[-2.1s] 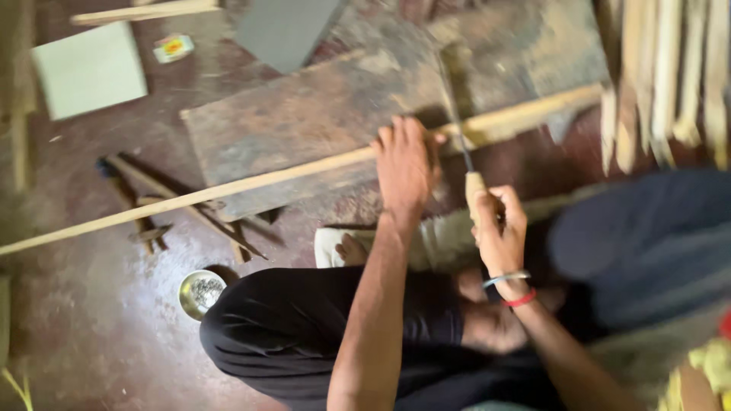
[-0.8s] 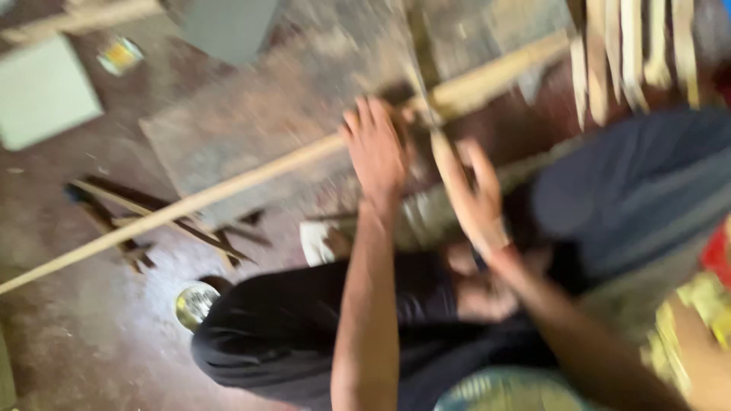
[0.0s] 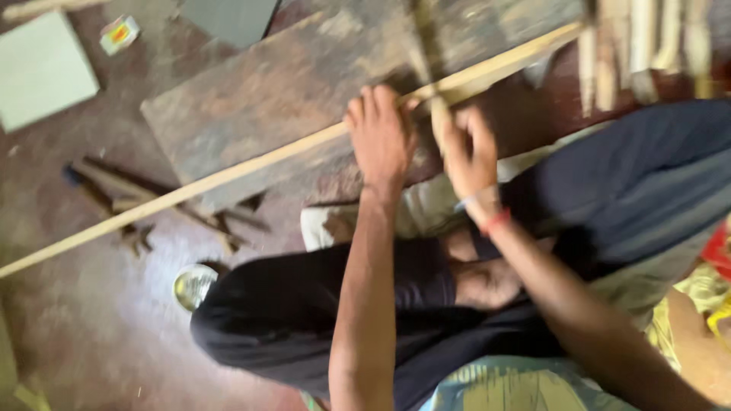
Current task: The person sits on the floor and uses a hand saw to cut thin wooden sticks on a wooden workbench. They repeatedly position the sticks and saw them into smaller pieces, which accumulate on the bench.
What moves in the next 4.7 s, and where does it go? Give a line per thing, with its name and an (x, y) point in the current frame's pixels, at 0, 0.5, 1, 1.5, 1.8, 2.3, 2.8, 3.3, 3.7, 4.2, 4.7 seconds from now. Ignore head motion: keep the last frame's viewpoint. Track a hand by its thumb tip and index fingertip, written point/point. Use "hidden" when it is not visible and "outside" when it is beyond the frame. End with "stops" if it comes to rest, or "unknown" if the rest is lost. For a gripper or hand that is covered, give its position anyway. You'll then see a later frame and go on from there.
hand saw with wooden handle: (432, 91) (445, 103) (447, 129) (449, 132) (453, 106) (451, 136) (454, 146) (440, 134) (426, 126) (471, 141) (525, 188)
long thin wooden stick: (291, 150) (293, 163) (290, 171) (286, 166) (297, 159) (302, 163) (295, 162) (287, 161) (210, 199) (199, 211) (237, 212)
left hand: (418, 125)/(399, 109) (420, 126)/(399, 109) (405, 115)/(386, 107) (407, 108)/(387, 97) (413, 120)/(399, 111) (420, 119)/(401, 115) (424, 126)/(404, 117) (420, 134)/(397, 115) (405, 135)/(385, 118) (407, 134)/(390, 129) (429, 109)/(412, 95)
right hand: (450, 135)/(457, 153) (461, 144)/(463, 153) (451, 156)/(453, 166) (450, 144)/(451, 152) (459, 147)/(455, 150) (461, 167)/(464, 181) (463, 161)/(463, 170) (456, 148)/(461, 167) (444, 160)/(446, 172) (494, 185)/(493, 185) (545, 231)/(535, 223)

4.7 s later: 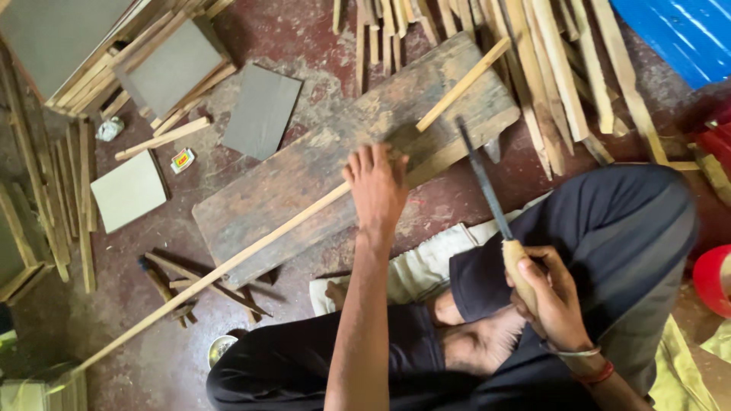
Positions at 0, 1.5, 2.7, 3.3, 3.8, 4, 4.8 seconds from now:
hand saw with wooden handle: (500, 221) (416, 110) (373, 110) (374, 113) (440, 96) (445, 90) (453, 93)
long thin wooden stick: (242, 256) (219, 254) (214, 258) (216, 258) (268, 230) (277, 221) (265, 225)
short wooden stick piece: (463, 85) (391, 164) (345, 170) (348, 171) (419, 141) (425, 140) (413, 146)
left hand: (404, 159)/(387, 149) (313, 174)/(312, 153) (334, 184)/(331, 162) (337, 187)/(334, 163) (404, 156)/(398, 131) (400, 159)/(387, 133) (365, 186)/(354, 166)
right hand: (523, 261)/(515, 254) (442, 141)/(445, 112) (386, 147)/(380, 113) (388, 148)/(383, 114) (454, 124)/(443, 86) (466, 119)/(458, 82) (466, 125)/(466, 69)

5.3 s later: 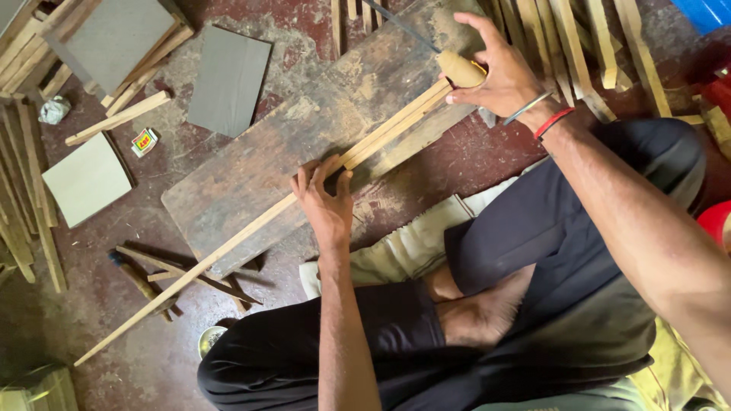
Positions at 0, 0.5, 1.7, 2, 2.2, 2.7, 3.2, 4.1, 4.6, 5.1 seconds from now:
hand saw with wooden handle: (434, 50) (427, 51) (356, 163) (353, 158) (353, 157) (355, 155) (362, 166) (353, 157) (357, 161) (356, 153)
long thin wooden stick: (260, 220) (259, 220) (239, 228) (239, 227) (240, 226) (242, 223) stops
short wooden stick piece: (399, 129) (395, 127) (381, 136) (388, 134) stops
left hand: (349, 173)/(336, 158) (348, 172)/(335, 158) (333, 165)/(330, 153) (334, 164)/(330, 151) (334, 163)/(330, 150) (336, 165)/(332, 148) (337, 163)/(336, 148) (339, 172)/(337, 155) stops
right hand: (449, 102)/(457, 16) (447, 100)/(448, 22) (370, 184)/(370, 172) (365, 178)/(370, 170) (365, 178)/(372, 170) (369, 174)/(372, 169) (377, 187)/(380, 189) (363, 174)/(366, 177) (372, 181)/(379, 181) (366, 174)/(373, 175)

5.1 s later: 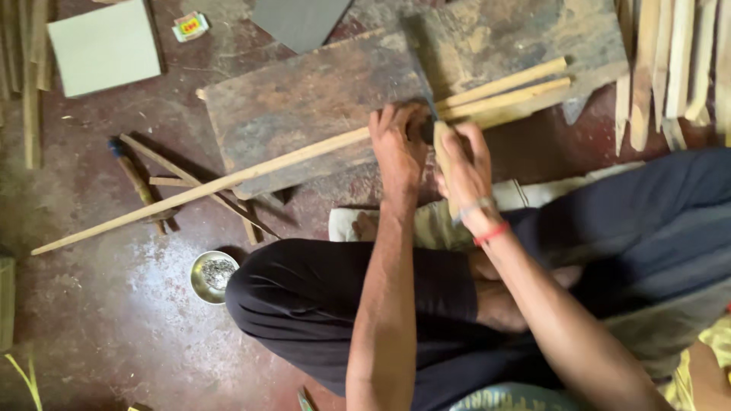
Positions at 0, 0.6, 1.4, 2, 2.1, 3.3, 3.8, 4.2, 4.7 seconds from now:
hand saw with wooden handle: (435, 114) (604, 58) (588, 49) (582, 50) (581, 50) (587, 59) (577, 57) (577, 60) (584, 57)
long thin wooden stick: (299, 154) (295, 160) (303, 161) (300, 160) (299, 160) (308, 156) (310, 168) (320, 162) (313, 159)
short wooden stick piece: (506, 98) (497, 102) (496, 94) (495, 94) (493, 94) (493, 96) (495, 103) (496, 104) (491, 98)
left hand: (413, 125)/(420, 111) (430, 129)/(418, 104) (428, 131)/(417, 112) (423, 131)/(416, 109) (423, 131)/(415, 110) (426, 126)/(420, 107) (421, 137)/(421, 116) stops
right hand: (441, 137)/(444, 141) (554, 101)/(587, 68) (546, 79)/(580, 45) (547, 79)/(588, 40) (548, 78)/(591, 37) (549, 84)/(577, 58) (539, 88)/(590, 50) stops

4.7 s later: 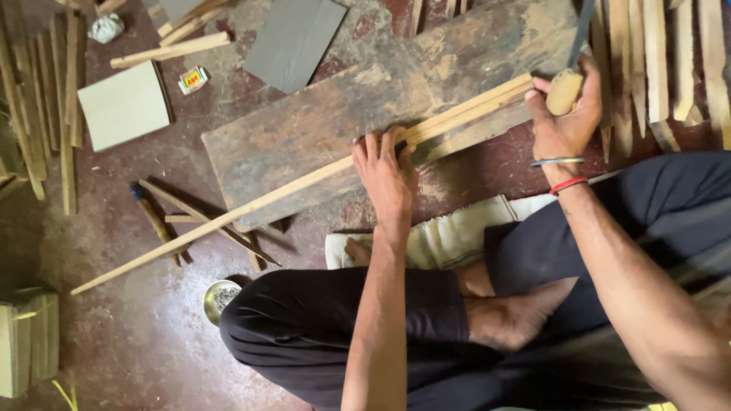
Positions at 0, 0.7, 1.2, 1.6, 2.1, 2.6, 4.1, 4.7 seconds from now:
hand saw with wooden handle: (573, 62) (441, 163) (426, 144) (424, 143) (425, 140) (427, 140) (437, 158) (423, 143)
long thin wooden stick: (302, 183) (290, 178) (281, 183) (285, 180) (287, 180) (294, 176) (314, 173) (306, 172)
short wooden stick piece: (472, 113) (483, 80) stops
left hand: (407, 151)/(399, 126) (394, 135)/(389, 120) (395, 133)/(393, 119) (395, 136)/(396, 119) (398, 132)/(398, 120) (402, 136)/(404, 123) (403, 145)/(405, 118) (396, 143)/(395, 117)
right hand: (531, 92)/(574, 55) (455, 180)/(453, 176) (432, 165)/(434, 151) (432, 162)/(433, 153) (435, 162)/(436, 155) (433, 157)/(438, 167) (435, 165)/(439, 174) (424, 153)/(426, 162)

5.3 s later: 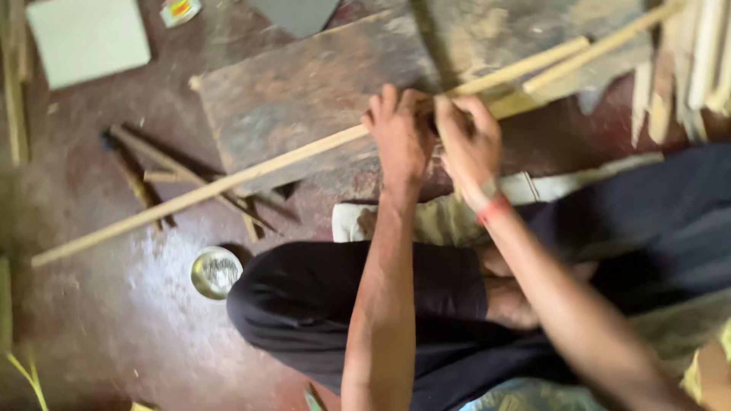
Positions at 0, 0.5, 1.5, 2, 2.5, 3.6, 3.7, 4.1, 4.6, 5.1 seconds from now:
hand saw with wooden handle: (440, 97) (449, 131) (438, 95) (433, 108) (445, 116) (428, 77) (447, 137) (449, 116) (438, 116) (430, 95)
long thin wooden stick: (311, 150) (302, 147) (300, 142) (295, 151) (304, 150) (310, 140) (307, 159) (317, 152) (313, 156) (314, 148)
left hand: (419, 122)/(422, 101) (415, 123)/(414, 89) (420, 112)/(422, 95) (410, 111)/(408, 93) (413, 110)/(410, 92) (409, 118)/(416, 92) (411, 114)/(417, 83) (407, 121)/(412, 91) (412, 119)/(416, 106) (403, 107)/(409, 90)
right hand: (446, 114)/(445, 124) (447, 138)/(449, 149) (449, 127)/(449, 139) (453, 155)/(451, 134) (456, 142)/(451, 139) (452, 144)/(448, 139) (454, 151)/(449, 145) (458, 138)/(452, 135) (456, 152)/(453, 148) (447, 129)/(445, 133)

